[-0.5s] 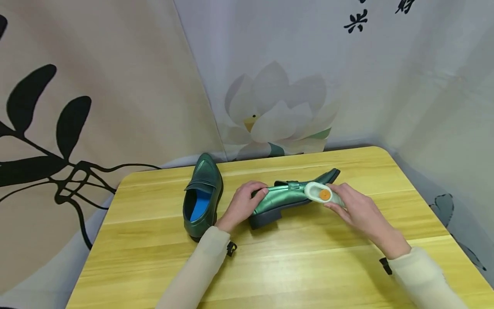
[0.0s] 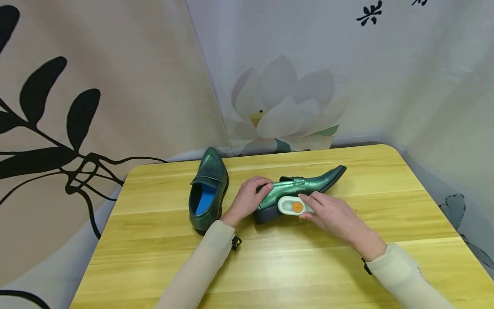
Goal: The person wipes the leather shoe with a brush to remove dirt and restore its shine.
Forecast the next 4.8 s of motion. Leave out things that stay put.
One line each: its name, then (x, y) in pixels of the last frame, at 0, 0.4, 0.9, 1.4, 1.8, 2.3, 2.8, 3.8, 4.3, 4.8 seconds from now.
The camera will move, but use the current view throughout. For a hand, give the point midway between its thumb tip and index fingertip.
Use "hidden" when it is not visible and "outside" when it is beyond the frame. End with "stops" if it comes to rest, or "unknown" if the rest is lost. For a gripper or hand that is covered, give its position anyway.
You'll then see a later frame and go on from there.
white and orange shoe brush: (298, 207) (278, 216) (301, 206) (324, 186) (341, 178) (344, 175) (351, 174) (368, 161) (362, 169) (354, 174)
right hand: (296, 207) (277, 214) (298, 206) (319, 188) (335, 180) (340, 179) (347, 177) (364, 165) (357, 172) (349, 176)

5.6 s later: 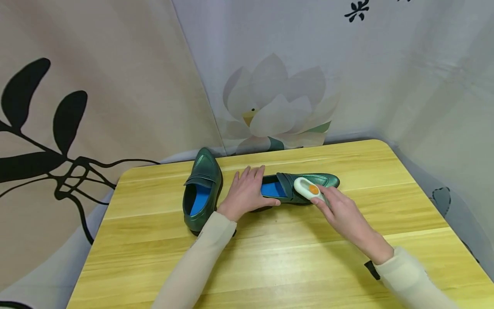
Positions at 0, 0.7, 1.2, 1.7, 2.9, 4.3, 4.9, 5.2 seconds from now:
white and orange shoe brush: (313, 191) (288, 169) (303, 195) (290, 174) (295, 169) (299, 174) (314, 196) (315, 194)
right hand: (310, 193) (285, 176) (299, 198) (288, 178) (294, 175) (296, 184) (308, 201) (308, 200)

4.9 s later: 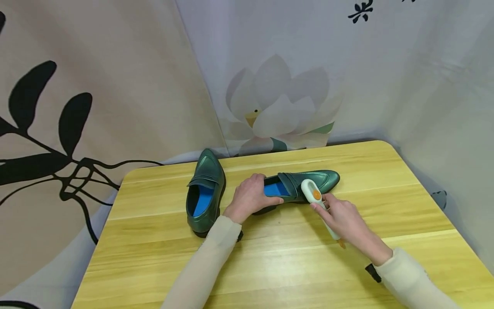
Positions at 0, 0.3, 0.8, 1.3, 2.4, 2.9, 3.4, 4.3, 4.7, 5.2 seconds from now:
white and orange shoe brush: (317, 197) (318, 195) (320, 189) (336, 180) (318, 185) (330, 182) (338, 181) (320, 172) (330, 170) (341, 169)
right hand: (311, 202) (311, 201) (318, 195) (332, 188) (318, 195) (328, 191) (334, 190) (319, 183) (328, 183) (337, 178)

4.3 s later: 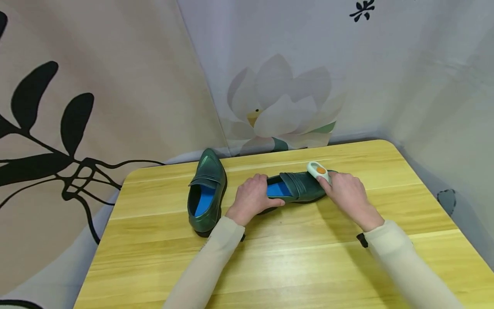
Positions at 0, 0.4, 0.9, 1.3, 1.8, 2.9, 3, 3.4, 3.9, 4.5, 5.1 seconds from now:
green leather loafer: (295, 186) (295, 186) (295, 186) (295, 187) (295, 187) (294, 187) (295, 186) (294, 186) (295, 186) (297, 175) (296, 178)
white and orange shoe brush: (322, 172) (332, 170) (342, 169) (322, 171) (346, 170) (337, 184) (342, 178) (347, 171) (353, 169) (356, 165) (322, 161)
left hand: (270, 192) (270, 192) (270, 192) (269, 192) (270, 192) (269, 192) (270, 191) (269, 193) (271, 190) (274, 181) (276, 185)
right hand: (321, 183) (330, 182) (338, 177) (322, 182) (342, 177) (337, 192) (341, 189) (343, 180) (349, 178) (352, 173) (321, 168)

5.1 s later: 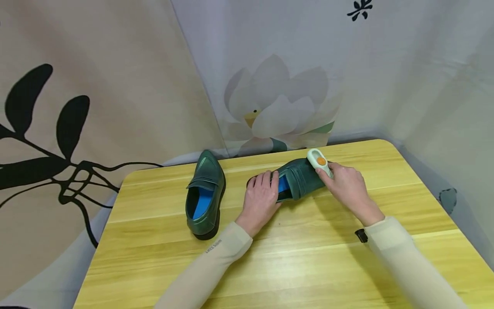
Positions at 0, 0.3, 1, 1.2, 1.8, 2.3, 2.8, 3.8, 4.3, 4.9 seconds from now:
white and orange shoe brush: (321, 162) (343, 166) (312, 163) (326, 162) (321, 164) (313, 169) (345, 171) (343, 168) (334, 165) (350, 169)
left hand: (274, 186) (275, 186) (276, 188) (276, 188) (278, 191) (280, 191) (273, 189) (265, 190) stops
right hand: (320, 169) (339, 173) (311, 174) (321, 172) (318, 174) (312, 177) (342, 182) (340, 175) (331, 174) (345, 175)

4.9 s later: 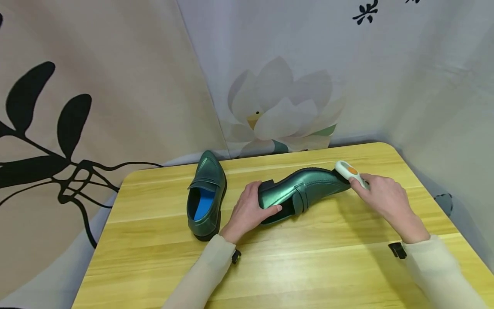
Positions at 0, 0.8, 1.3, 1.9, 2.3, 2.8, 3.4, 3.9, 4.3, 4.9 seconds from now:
white and orange shoe brush: (352, 172) (310, 164) (341, 168) (335, 167) (309, 177) (314, 174) (318, 170) (314, 178) (308, 179) (311, 183)
right hand: (347, 178) (310, 172) (340, 171) (333, 171) (310, 178) (316, 177) (315, 175) (314, 182) (308, 183) (308, 188)

